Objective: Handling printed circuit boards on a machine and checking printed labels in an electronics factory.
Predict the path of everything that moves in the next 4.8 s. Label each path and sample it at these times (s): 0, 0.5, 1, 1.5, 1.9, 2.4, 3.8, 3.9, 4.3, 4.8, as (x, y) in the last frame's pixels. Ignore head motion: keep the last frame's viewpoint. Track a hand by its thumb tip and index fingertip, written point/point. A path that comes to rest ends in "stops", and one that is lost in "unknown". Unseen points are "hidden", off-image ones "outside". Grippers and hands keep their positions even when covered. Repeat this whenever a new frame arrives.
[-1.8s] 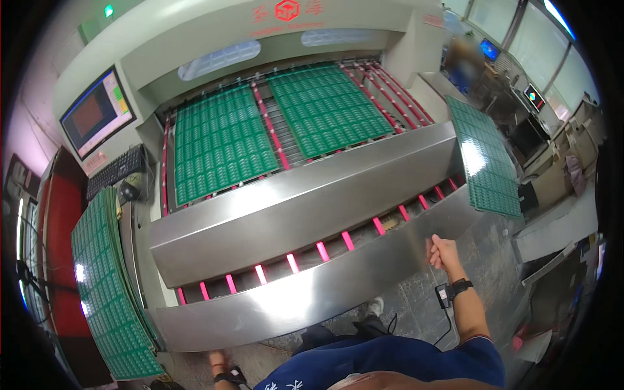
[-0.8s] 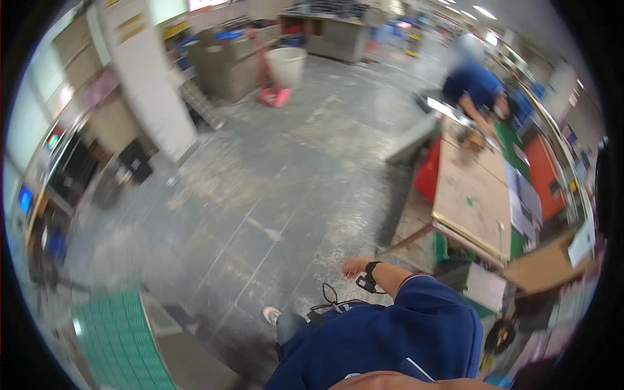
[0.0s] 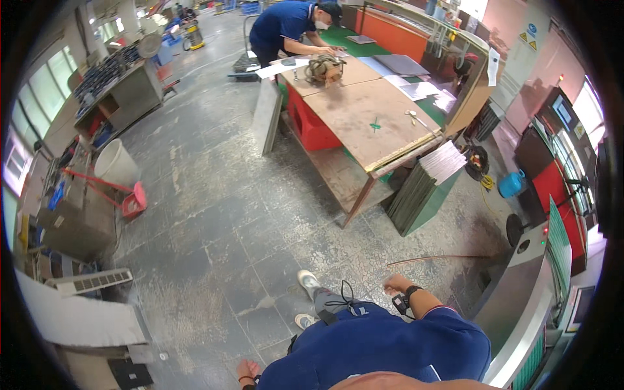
left hand: (247, 355)/(251, 357) (239, 312)/(235, 313) (226, 260)/(222, 260) (217, 163)/(217, 168) (261, 112)/(261, 115) (295, 104)/(291, 102) (298, 99)/(293, 96) stops
right hand: (385, 287)/(385, 289) (369, 249)/(370, 254) (353, 167)/(357, 172) (368, 157)/(364, 168) (369, 160)/(365, 170) (372, 164)/(365, 172) (378, 166)/(367, 175) (378, 166)/(367, 176) stops

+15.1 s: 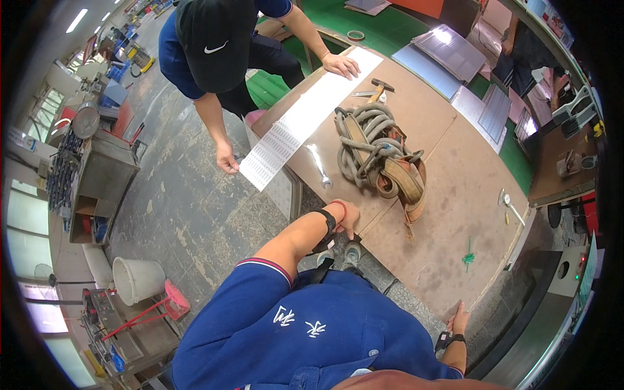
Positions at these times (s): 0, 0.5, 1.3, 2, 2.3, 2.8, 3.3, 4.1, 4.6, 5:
left hand: (349, 239)/(339, 230) (350, 238)/(338, 230) (350, 238)/(338, 230) (351, 239)/(340, 231) (350, 238)/(339, 230) (350, 238)/(338, 230) (351, 238)/(338, 230) (350, 238)/(337, 230) (352, 238)/(338, 231) (323, 247)/(318, 240)
right hand: (464, 301)/(452, 319) (464, 301)/(453, 319) (464, 301)/(453, 319) (465, 301)/(453, 318) (464, 302)/(452, 319) (464, 302)/(453, 318) (464, 301)/(453, 318) (463, 301)/(452, 317) (464, 302)/(452, 317) (450, 304)/(436, 315)

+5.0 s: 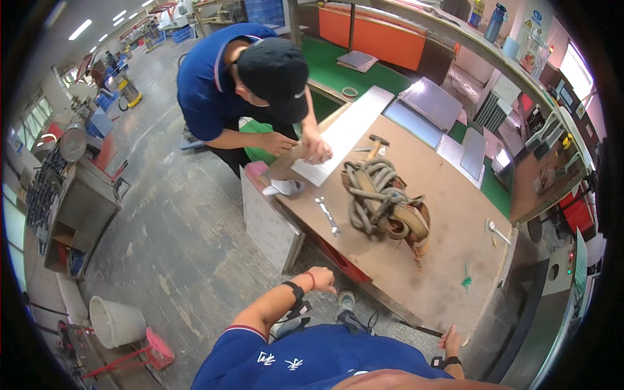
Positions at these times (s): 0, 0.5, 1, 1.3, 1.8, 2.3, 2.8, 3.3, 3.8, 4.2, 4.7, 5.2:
left hand: (333, 293)/(327, 286) (213, 335)/(207, 334) (185, 317)/(185, 318) (153, 293)/(155, 296) (125, 245)/(126, 248) (123, 114)/(131, 115) (117, 101)/(126, 97) (132, 80)/(135, 79) (151, 61)/(153, 61) (169, 50)/(170, 50) (211, 27)/(212, 28) (236, 17)/(237, 18)
right hand: (456, 325)/(444, 338) (326, 315)/(333, 321) (232, 244)/(237, 247) (185, 206)/(190, 207) (142, 159)/(146, 159) (116, 115)/(117, 110) (123, 103)/(121, 99) (147, 75)/(148, 74) (161, 46)/(162, 45) (168, 30)/(168, 29) (194, 14)/(194, 13) outside

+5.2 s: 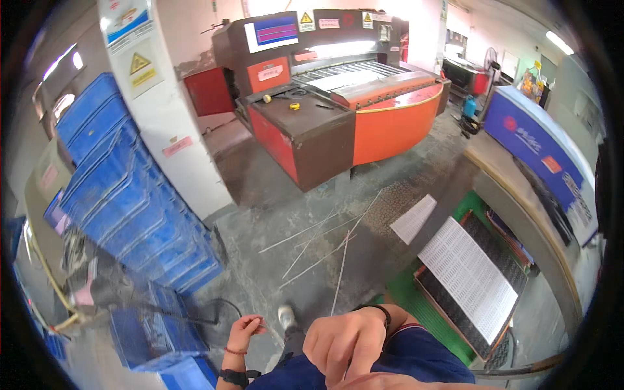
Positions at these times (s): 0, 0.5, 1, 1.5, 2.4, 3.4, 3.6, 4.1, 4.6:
large white printed circuit board panel: (346, 78) (346, 78) (346, 78) (346, 78) (346, 78) (346, 77) (350, 76) (363, 76) (377, 78)
left hand: (257, 320)/(261, 317) (282, 171)/(286, 171) (320, 88)/(328, 87) (352, 65)/(354, 68) (354, 89)/(354, 90) (358, 95)/(359, 97) (361, 95)/(361, 96) (367, 95)/(367, 96) (370, 100)/(371, 101)
right hand: (362, 374)/(354, 384) (304, 123)/(294, 126) (379, 61)/(372, 62) (383, 48)/(376, 46) (370, 67)/(367, 75) (363, 76)/(363, 77) (366, 75)/(366, 76) (380, 75)/(381, 76) (393, 85)/(394, 85)

